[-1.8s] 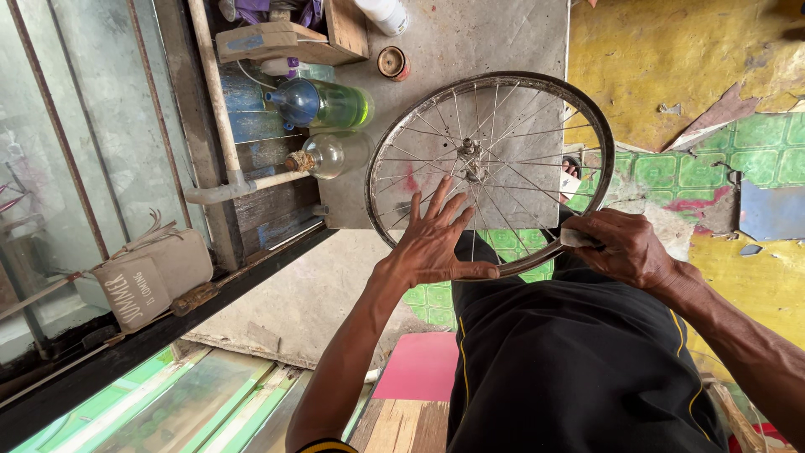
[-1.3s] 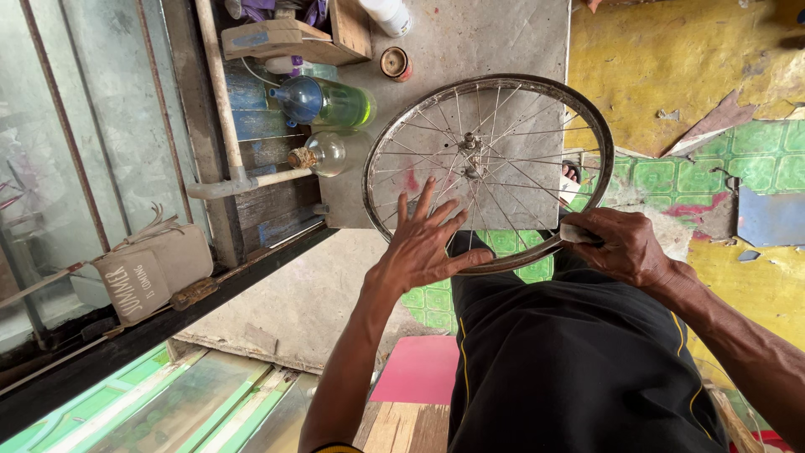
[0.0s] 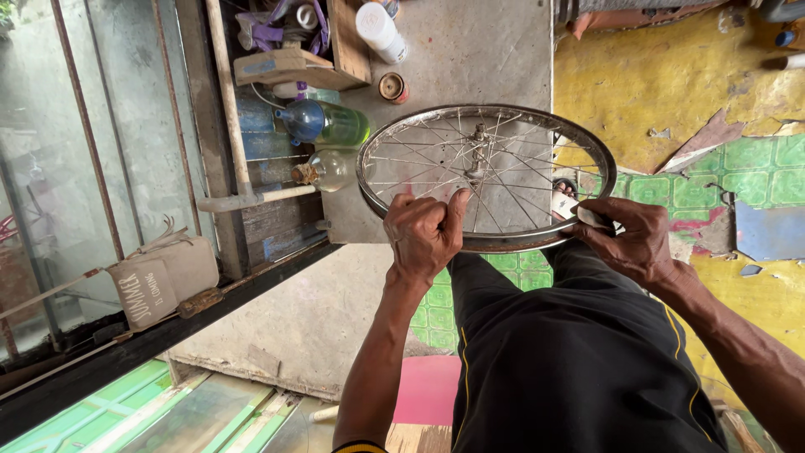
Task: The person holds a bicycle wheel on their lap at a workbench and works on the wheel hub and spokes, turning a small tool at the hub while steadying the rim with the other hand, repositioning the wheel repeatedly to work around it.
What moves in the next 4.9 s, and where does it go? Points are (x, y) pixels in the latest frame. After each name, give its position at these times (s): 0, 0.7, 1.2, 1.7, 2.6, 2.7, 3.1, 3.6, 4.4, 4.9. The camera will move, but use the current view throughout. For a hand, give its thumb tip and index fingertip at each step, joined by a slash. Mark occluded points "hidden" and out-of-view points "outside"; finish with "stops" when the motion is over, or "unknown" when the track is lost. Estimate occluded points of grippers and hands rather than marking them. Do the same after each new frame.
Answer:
spoked metal bicycle wheel: (482, 170) (464, 154) (448, 130) (434, 131) (422, 128) stops
small folded piece of sandpaper: (591, 219) (537, 246) (483, 242) (515, 191) (463, 178) (463, 177) (462, 176) (463, 169) (451, 168) (465, 171)
left hand: (465, 193)/(439, 236) (472, 130)/(438, 176) (428, 93)/(368, 47) (390, 94)/(352, 45) (367, 103)/(329, 68) (368, 105)/(330, 65) (370, 113)/(330, 73) (372, 110)/(335, 67) (376, 124)/(337, 79) (386, 117)/(347, 73)
right hand: (571, 228)/(582, 205) (524, 253)/(520, 238) (474, 255)/(468, 226) (517, 188)/(514, 185) (460, 174)/(463, 175) (461, 171)/(465, 172) (458, 174)/(460, 177) (457, 169)/(457, 170) (446, 168)/(451, 177) (460, 168)/(460, 179)

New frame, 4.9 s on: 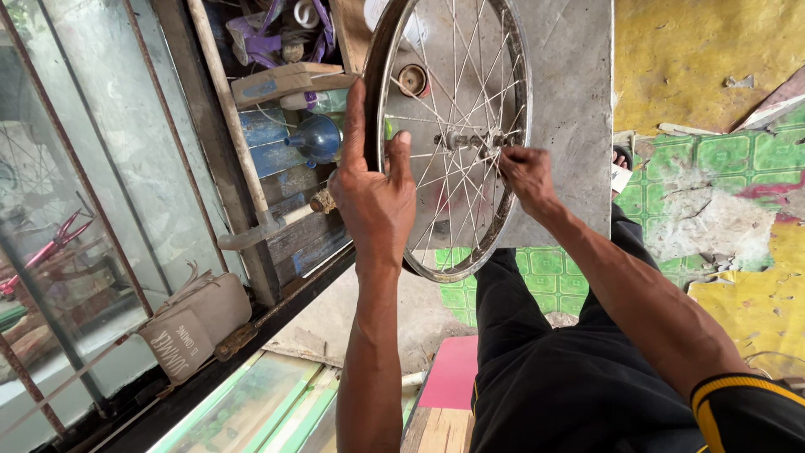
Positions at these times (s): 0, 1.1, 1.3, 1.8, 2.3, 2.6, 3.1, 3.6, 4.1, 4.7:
spoked metal bicycle wheel: (454, 140) (446, 136) (448, 136) (449, 137) (451, 137) (454, 136) (485, 136) (523, 118) (516, 75) (521, 76)
small folded piece of sandpaper: (501, 156) (540, 164) (514, 138) (502, 137) (517, 135) (560, 135) (585, 162) (625, 182) (537, 165) (508, 134)
left hand: (408, 132)/(356, 87) (381, 131)/(334, 85) (388, 131)/(338, 83) (387, 135)/(338, 86) (390, 132)/(340, 81) (409, 127)/(359, 80) (461, 104)/(406, 54) (508, 9)/(472, 65) outside/(472, 45) outside/(484, 57)
right hand: (495, 154)/(494, 165) (540, 156)/(538, 160) (523, 133)/(526, 134) (504, 134)/(502, 131) (511, 131)/(518, 119) (557, 125)/(559, 129) (593, 151)/(581, 151) (625, 185)/(620, 175) (529, 159)/(519, 157) (497, 118)/(498, 121)

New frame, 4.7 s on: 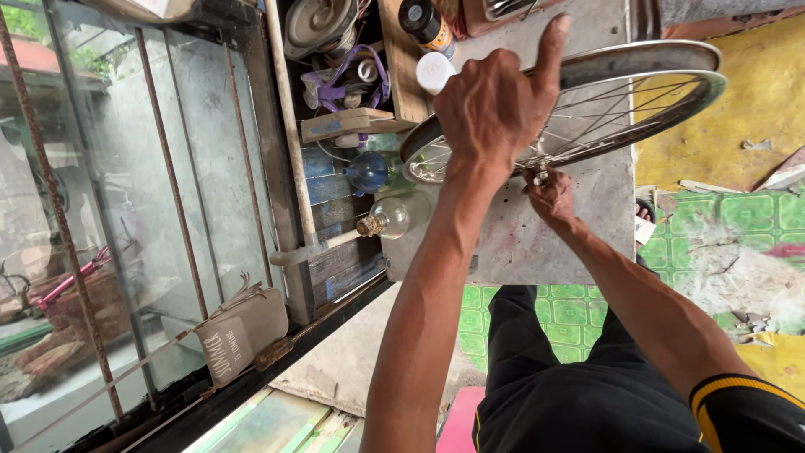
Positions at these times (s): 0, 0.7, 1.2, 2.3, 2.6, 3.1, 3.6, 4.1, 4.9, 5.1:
spoked metal bicycle wheel: (551, 123) (550, 121) (540, 124) (541, 130) (542, 131) (537, 133) stops
left hand: (559, 25)/(518, 108) (560, 29)/(522, 105) (522, 49)/(500, 113) (522, 61)/(501, 115) (527, 56)/(505, 114) (508, 72)/(490, 124) (502, 72)/(484, 125) (496, 77)/(480, 129) (508, 78)/(490, 130) (512, 82)/(492, 138)
right hand: (523, 165)/(524, 168) (533, 177)/(530, 175) (528, 179)/(534, 178) (529, 176)/(533, 178) (536, 182)/(534, 181) (529, 181)/(529, 190) (525, 180)/(526, 189) (532, 180)/(532, 178) (529, 182)/(526, 190) (535, 186)/(528, 191)

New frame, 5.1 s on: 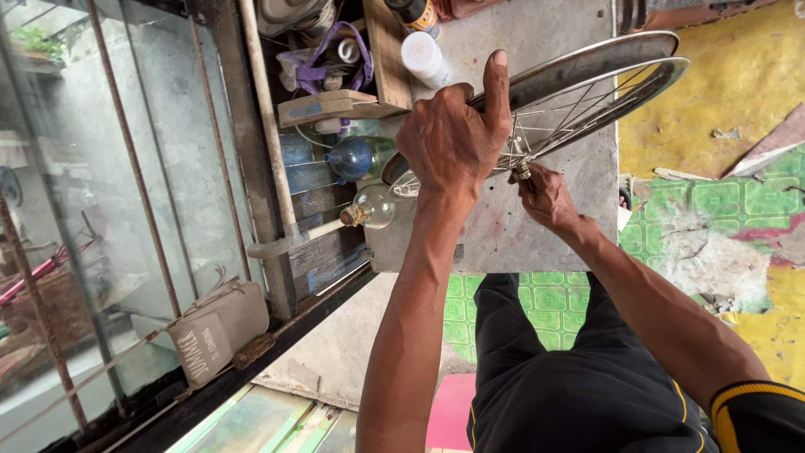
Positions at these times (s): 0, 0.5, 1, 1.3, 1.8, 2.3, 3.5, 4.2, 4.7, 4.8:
spoked metal bicycle wheel: (528, 125) (521, 124) (525, 128) (530, 130) (523, 130) (523, 134) (525, 143) (521, 150) stops
small folded piece of sandpaper: (521, 180) (519, 180) (519, 174) (521, 181) (517, 179) (522, 174) (526, 178) (538, 181) stops
left hand: (502, 64)/(480, 124) (485, 65)/(468, 117) (485, 74)/(468, 128) (502, 74)/(479, 128) (483, 75)/(467, 125) (484, 84)/(467, 135) (487, 96)/(471, 145) (491, 115)/(480, 160) stops
right hand: (519, 174)/(512, 179) (513, 173)/(511, 179) (515, 171)/(515, 171) (518, 179)/(511, 180) (515, 174)/(511, 175) (520, 174)/(522, 173) (528, 178)/(513, 170) (532, 181)/(533, 180) (529, 185)/(520, 179) (528, 175)/(526, 171)

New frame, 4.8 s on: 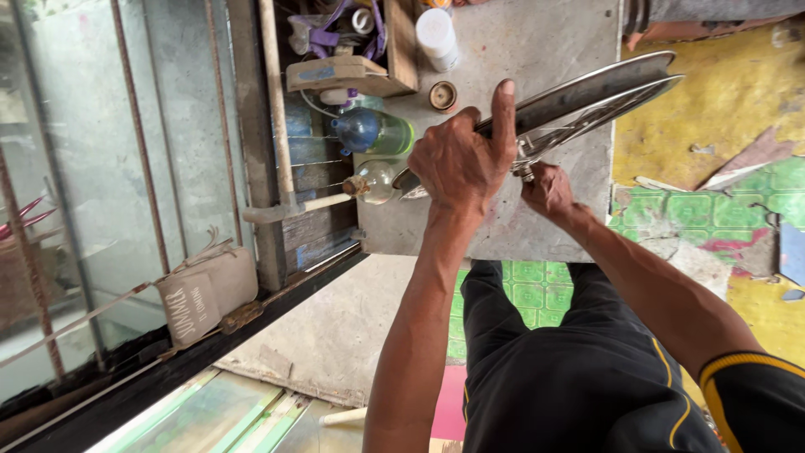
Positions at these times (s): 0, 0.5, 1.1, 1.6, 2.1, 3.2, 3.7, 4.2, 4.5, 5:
right hand: (522, 169)/(521, 165) (523, 177)/(522, 178) (521, 176)/(514, 174) (519, 168)/(534, 179) (525, 172)/(535, 178) (530, 168)/(534, 178) (527, 178)/(519, 175) (528, 177)/(523, 180) (534, 174)/(539, 178) (536, 172)/(541, 175)

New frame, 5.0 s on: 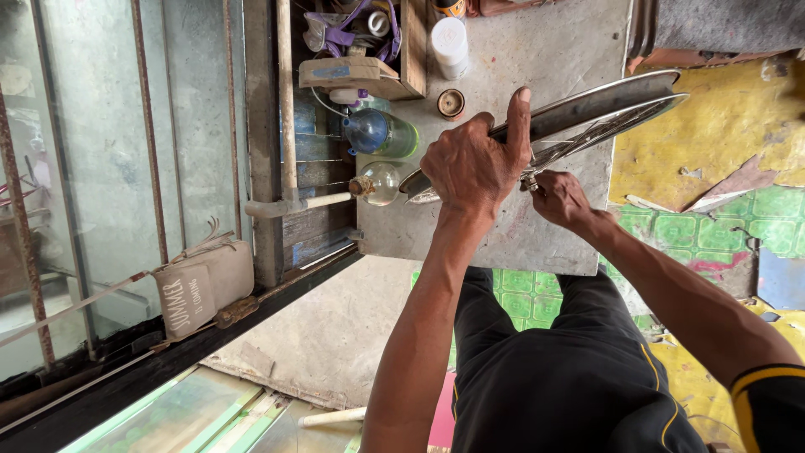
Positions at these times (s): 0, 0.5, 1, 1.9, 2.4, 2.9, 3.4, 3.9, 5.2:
spoked metal bicycle wheel: (537, 142) (536, 140) (535, 135) (531, 133) (531, 132) (532, 135) (529, 134) (530, 135) (560, 131)
small folded piece of sandpaper: (535, 186) (535, 186) (537, 176) (531, 180) (529, 177) (530, 177) (542, 177) (539, 191) (520, 165)
left hand: (526, 97)/(495, 145) (525, 92)/(497, 140) (527, 78)/(505, 123) (514, 75)/(491, 122) (511, 74)/(489, 129) (513, 76)/(489, 127) (512, 76)/(488, 127) (514, 72)/(488, 119) (601, 99)/(546, 108)
right hand: (534, 183)/(539, 187) (533, 185)/(530, 185) (525, 174)/(519, 173) (524, 173)/(518, 176) (523, 173)/(525, 177) (527, 173)/(519, 172) (542, 172)/(532, 160) (537, 190)/(527, 177) (518, 169)/(511, 179)

